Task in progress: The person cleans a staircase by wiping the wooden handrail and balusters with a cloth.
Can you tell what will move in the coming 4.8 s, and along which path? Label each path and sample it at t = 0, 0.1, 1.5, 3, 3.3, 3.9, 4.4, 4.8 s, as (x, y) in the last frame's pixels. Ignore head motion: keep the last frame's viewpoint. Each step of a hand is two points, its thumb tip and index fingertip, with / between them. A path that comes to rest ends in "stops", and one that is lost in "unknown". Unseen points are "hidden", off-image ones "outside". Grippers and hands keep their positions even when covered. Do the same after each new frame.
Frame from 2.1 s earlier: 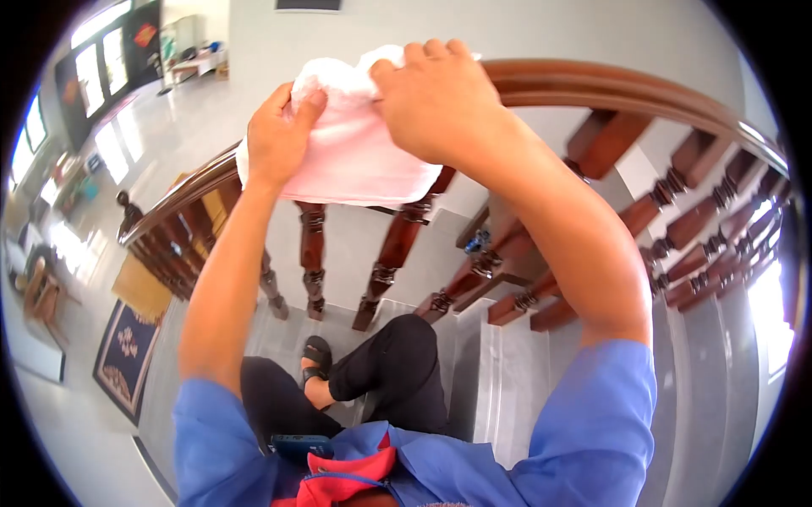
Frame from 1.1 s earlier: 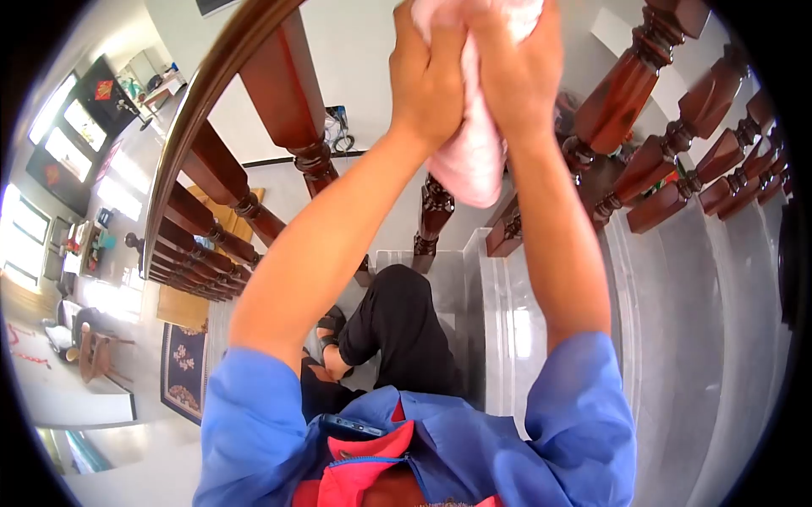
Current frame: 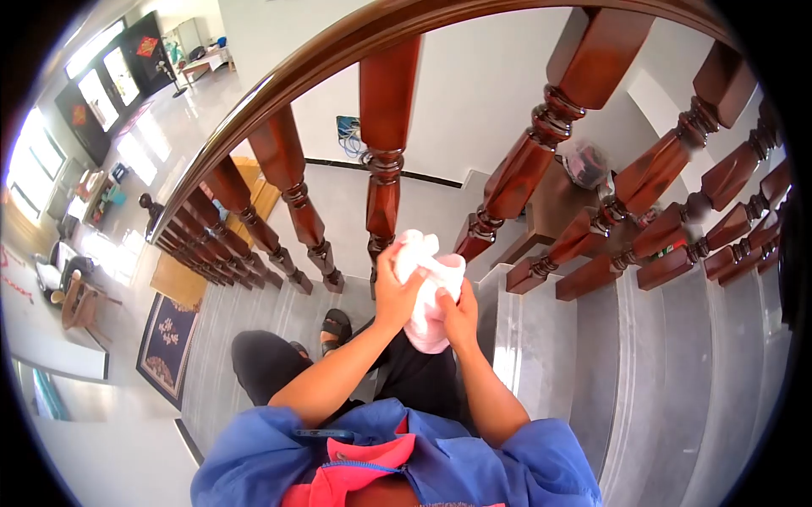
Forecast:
pale pink cleaning cloth: (426, 289) (418, 285) (375, 256) (600, 16) (406, 49) (223, 167) (243, 145) (569, 22)
left hand: (420, 264)/(400, 242) (405, 260)/(378, 235) (360, 241)/(368, 236) (575, 31)/outside (365, 72)/(387, 44) (207, 182)/(222, 129) (216, 93)/(226, 108) outside
right hand: (440, 283)/(447, 268) (433, 279)/(440, 262) (375, 250)/(398, 229) outside (429, 36)/outside (224, 163)/(239, 123) (255, 143)/(268, 86) outside

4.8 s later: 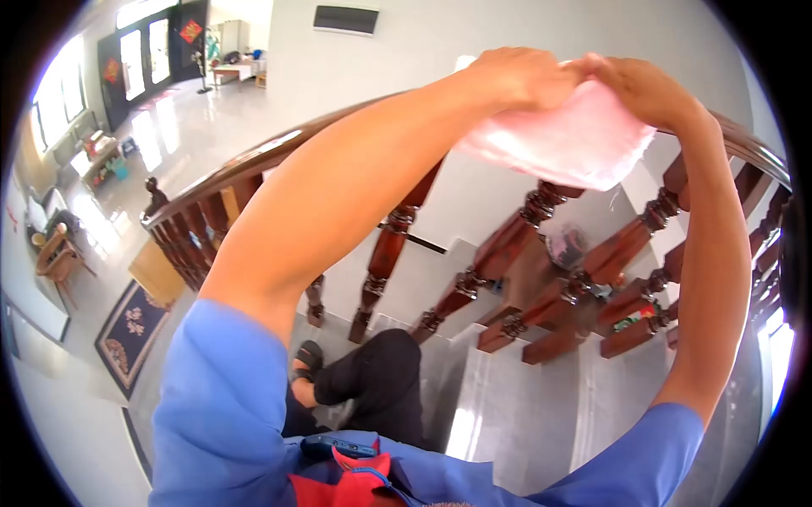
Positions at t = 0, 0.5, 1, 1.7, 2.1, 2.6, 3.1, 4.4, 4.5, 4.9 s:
pale pink cleaning cloth: (567, 129) (415, 136) (337, 158) (413, 200) (393, 231) (361, 293) (405, 205) (272, 173) (259, 178) (239, 188)
left hand: (582, 64)/(545, 80) (411, 76)/(411, 92) (309, 150)/(307, 120) (391, 160)/(402, 133) (386, 206)/(388, 182) (361, 281)/(360, 268) (403, 235)/(392, 201) (267, 127)/(276, 128) (258, 133)/(267, 138) (231, 151)/(237, 153)
right hand: (591, 59)/(589, 68) (427, 71)/(463, 77) (368, 112)/(375, 102) (435, 150)/(465, 116) (412, 195)/(428, 174) (372, 289)/(387, 270) (448, 245)/(464, 220) (275, 150)/(292, 129) (264, 163)/(282, 133) (248, 165)/(254, 148)

